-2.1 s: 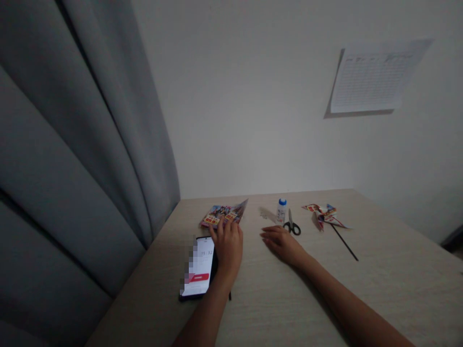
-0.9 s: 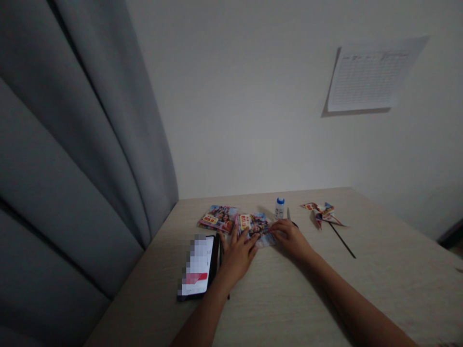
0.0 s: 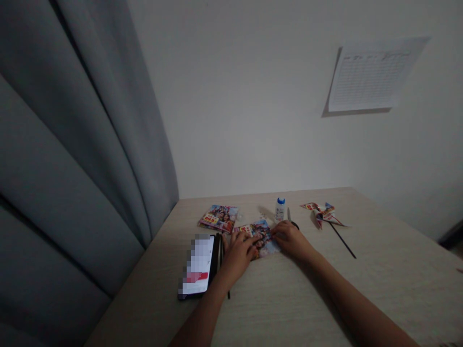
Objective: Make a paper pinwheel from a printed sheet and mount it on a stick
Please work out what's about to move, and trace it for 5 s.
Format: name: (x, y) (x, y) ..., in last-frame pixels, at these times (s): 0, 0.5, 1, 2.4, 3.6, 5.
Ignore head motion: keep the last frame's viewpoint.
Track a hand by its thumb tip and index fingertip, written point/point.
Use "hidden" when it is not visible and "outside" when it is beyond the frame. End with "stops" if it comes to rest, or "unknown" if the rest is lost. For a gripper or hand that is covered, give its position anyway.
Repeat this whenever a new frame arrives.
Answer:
colorful printed paper sheet: (257, 239) (257, 241) (257, 241) (260, 246) (261, 251) (262, 253)
left hand: (254, 246)/(260, 239) (258, 247)/(256, 234) (257, 248)/(253, 231) (261, 246)/(254, 231) (258, 249)/(257, 231) (249, 250)/(253, 247)
right hand: (274, 236)/(269, 236) (264, 244)/(255, 233) (263, 247)/(263, 229) (264, 245)/(264, 229) (266, 248)/(260, 232) (271, 248)/(264, 248)

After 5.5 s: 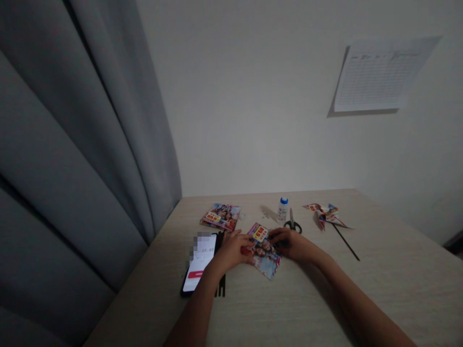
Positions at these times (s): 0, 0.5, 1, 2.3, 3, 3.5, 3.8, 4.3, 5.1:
colorful printed paper sheet: (263, 251) (263, 249) (263, 243) (260, 236) stops
left hand: (255, 265)/(256, 245) (253, 271)/(256, 245) (251, 255)/(252, 246) (246, 240)/(251, 234) (248, 239)/(252, 236) (248, 239)/(252, 235) (248, 240)/(252, 235) (249, 240)/(251, 236) (254, 241)/(259, 232)
right hand: (278, 250)/(269, 246) (281, 260)/(269, 248) (278, 253)/(269, 246) (272, 238)/(271, 235) (272, 239)/(271, 237) stops

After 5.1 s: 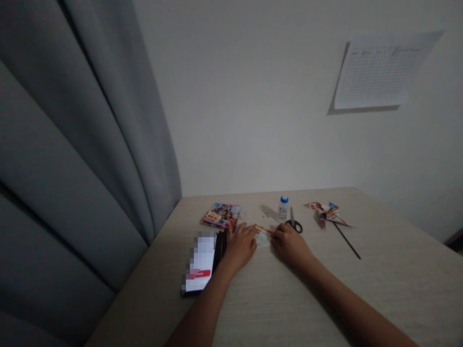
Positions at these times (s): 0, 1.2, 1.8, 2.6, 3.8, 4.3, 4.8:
colorful printed paper sheet: (263, 235) (262, 242) (263, 250) stops
left hand: (255, 240)/(259, 231) (257, 245)/(259, 233) (257, 245)/(255, 243) (256, 245)/(259, 235) stops
right hand: (274, 240)/(271, 238) (272, 239)/(274, 240) (270, 235)/(264, 235) (271, 237)/(266, 232) (273, 237)/(269, 224) (271, 236)/(270, 223) (273, 235)/(272, 221)

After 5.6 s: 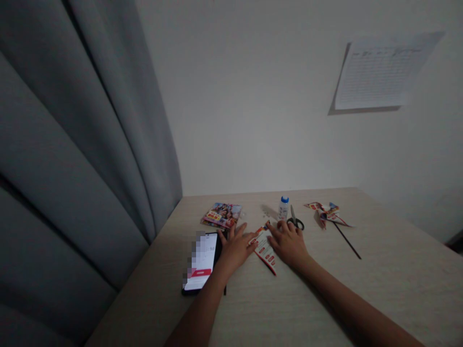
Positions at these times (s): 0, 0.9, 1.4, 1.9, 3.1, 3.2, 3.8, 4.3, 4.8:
right hand: (270, 236)/(267, 224) (270, 237)/(267, 224) (270, 246)/(268, 226) (270, 244)/(264, 237) (273, 272)/(264, 235) (272, 272)/(264, 235) (272, 274)/(264, 235) (269, 252)/(264, 236) (271, 250)/(265, 236)

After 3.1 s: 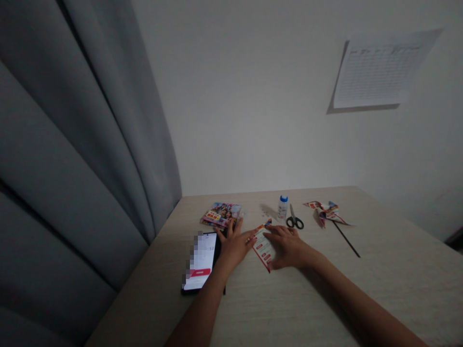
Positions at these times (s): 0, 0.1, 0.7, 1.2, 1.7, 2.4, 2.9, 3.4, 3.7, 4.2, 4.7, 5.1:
right hand: (272, 271)/(264, 234) (272, 271)/(264, 234) (272, 273)/(264, 234) (268, 251)/(264, 235) (271, 249)/(264, 235) (273, 277)/(264, 234) (270, 237)/(266, 235) (271, 256)/(266, 234) (272, 272)/(266, 233) (271, 272)/(264, 233) (272, 244)/(270, 244) (271, 238)/(266, 236)

